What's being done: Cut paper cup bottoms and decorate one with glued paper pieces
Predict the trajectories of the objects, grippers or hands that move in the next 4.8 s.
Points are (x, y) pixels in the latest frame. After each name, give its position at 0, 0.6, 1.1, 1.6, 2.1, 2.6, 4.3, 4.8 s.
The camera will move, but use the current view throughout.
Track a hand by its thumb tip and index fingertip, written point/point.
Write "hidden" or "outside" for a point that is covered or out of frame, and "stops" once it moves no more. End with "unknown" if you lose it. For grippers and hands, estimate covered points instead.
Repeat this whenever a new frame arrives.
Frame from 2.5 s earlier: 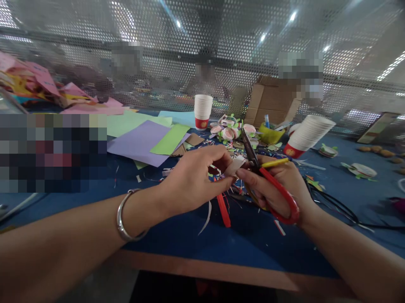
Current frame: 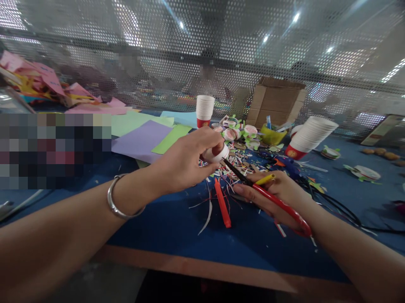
white paper cup bottom: (218, 153) (217, 156) (209, 138) (214, 144) (219, 152) (217, 153) (223, 146) (224, 142)
large scissors with red and yellow handles: (263, 191) (259, 189) (265, 180) (274, 177) hidden hidden (268, 156) (268, 156)
small dark thread snips: hidden hidden (258, 203) (258, 203) (255, 200) (259, 167) hidden (264, 135)
left hand: (213, 164)/(214, 159) (224, 168)/(214, 157) (221, 148)/(209, 140) (229, 150)/(214, 141) (231, 159)/(219, 150) (225, 153)/(218, 144) (228, 144)/(226, 136) (223, 136)/(226, 133)
right hand: (231, 191)/(252, 204) (229, 188)/(243, 199) (243, 175)/(257, 183) (272, 176)/(268, 169) (258, 203)/(262, 203) (257, 170)/(265, 182) unknown

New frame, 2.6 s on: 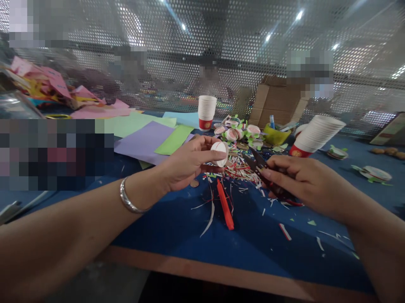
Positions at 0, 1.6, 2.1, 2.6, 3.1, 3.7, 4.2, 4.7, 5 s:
white paper cup bottom: (219, 153) (225, 147) (226, 142) (218, 134) (218, 139) (217, 138) (218, 140) stops
small dark thread snips: (262, 167) hidden (267, 135) (239, 152) (239, 155) (238, 155) (241, 156) stops
left hand: (228, 153)/(220, 145) (230, 144)/(228, 137) (225, 136)/(228, 133) (226, 143)/(220, 129) (226, 147)/(222, 132) (222, 146)/(226, 128) (225, 147)/(223, 133) (224, 154)/(228, 134) (222, 155)/(231, 131)

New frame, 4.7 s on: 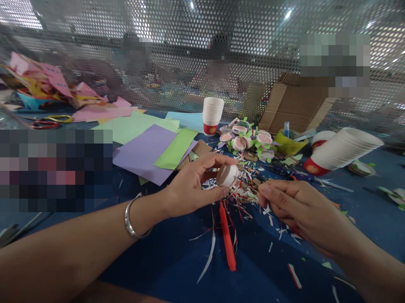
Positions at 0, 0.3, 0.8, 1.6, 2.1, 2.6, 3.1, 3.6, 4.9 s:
white paper cup bottom: (227, 176) (227, 175) (225, 174) (228, 172) (231, 171) (236, 200) (240, 217) (237, 217) (235, 207)
small dark thread snips: (254, 189) (255, 190) (250, 189) (257, 178) (255, 182) (270, 186) (257, 195) stops
left hand: (232, 192)/(238, 164) (228, 192)/(241, 164) (218, 184)/(244, 170) (233, 179)/(231, 160) (237, 183)/(237, 163) (237, 182)/(242, 203) (241, 215)/(245, 223) (256, 210)/(247, 222) (246, 194)/(253, 203)
right hand: (258, 182)/(263, 210) (257, 185)/(267, 211) (253, 188)/(268, 214) (265, 174)/(258, 194) (256, 188)/(257, 196) (252, 190)/(257, 190) (246, 198)/(247, 204) (245, 204)/(248, 204) (253, 203)/(264, 215)

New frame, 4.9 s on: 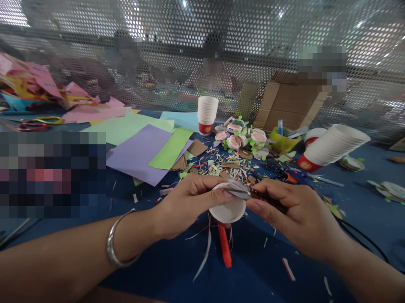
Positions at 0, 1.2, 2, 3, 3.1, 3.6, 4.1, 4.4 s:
white paper cup bottom: (227, 205) (228, 208) (224, 211) (225, 213) (225, 213) (221, 209) (228, 224) (226, 221)
left hand: (238, 192)/(245, 201) (239, 194)/(244, 204) (237, 197)/(237, 212) (240, 201)/(236, 216) (239, 201)/(237, 216) (237, 200)/(241, 213) (250, 214)/(242, 229) (244, 208)/(239, 215)
right hand: (245, 201)/(256, 211) (248, 198)/(267, 216) (249, 201)/(264, 218) (246, 201)/(262, 218) (245, 201)/(262, 218) (248, 193)/(261, 210) (236, 208)/(238, 210) (237, 214)/(236, 211)

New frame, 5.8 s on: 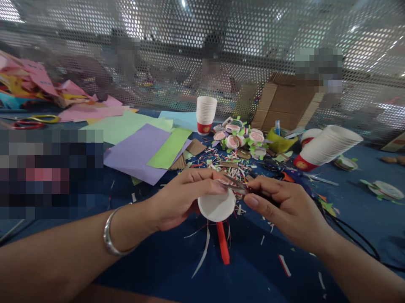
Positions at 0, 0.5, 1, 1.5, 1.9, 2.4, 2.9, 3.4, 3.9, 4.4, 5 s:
white paper cup bottom: (216, 203) (223, 192) (223, 195) (226, 200) (225, 193) (230, 199) (222, 182) (215, 170) (217, 173) (217, 180) (217, 182)
small dark thread snips: (247, 190) (248, 190) (247, 195) (249, 193) (247, 181) (252, 187) (244, 182) (248, 180) (249, 181) (248, 181) (245, 181)
left hand: (231, 187)/(226, 194) (233, 187)/(231, 188) (233, 193)/(233, 192) (238, 196)/(233, 195) (234, 191)/(227, 178) (236, 198)/(233, 188) (230, 192)/(226, 169) (228, 186)/(220, 159) (225, 189)/(224, 161) (219, 193)/(229, 167) (215, 194)/(228, 169)
right hand: (241, 195)/(244, 204) (244, 196)/(256, 212) (243, 201)/(254, 211) (247, 190)/(258, 209) (244, 182)/(249, 199) (236, 194)/(238, 194) (245, 183)/(247, 195) (245, 184)/(252, 196) (246, 184)/(253, 198) (247, 185)/(256, 204) (244, 186)/(261, 205)

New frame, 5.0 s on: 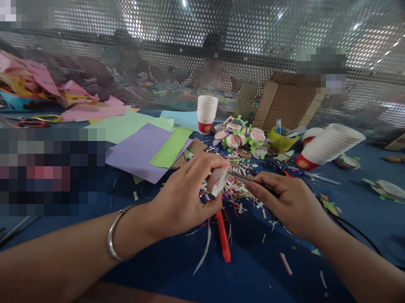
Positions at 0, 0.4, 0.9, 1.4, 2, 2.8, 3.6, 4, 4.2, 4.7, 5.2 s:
white paper cup bottom: (218, 180) (218, 179) (219, 174) (219, 172) (217, 172) (219, 177) (220, 172) (219, 170) (219, 175) (221, 180) (222, 184)
left hand: (216, 191)/(229, 166) (221, 194)/(225, 165) (223, 194)/(226, 164) (224, 193)/(226, 160) (222, 188)/(224, 160) (221, 192)/(226, 164) (225, 192)/(227, 165) (225, 190)/(225, 160) (224, 195)/(228, 163) (222, 199)/(230, 169) (222, 207)/(233, 174)
right hand: (245, 183)/(262, 203) (247, 184)/(266, 204) (252, 184)/(276, 204) (251, 181)/(273, 201) (249, 183)/(270, 203) (248, 184)/(270, 204) (254, 187)/(281, 206) (254, 181)/(272, 201) (253, 182)/(274, 202) (251, 183)/(272, 202) (253, 185)/(278, 203)

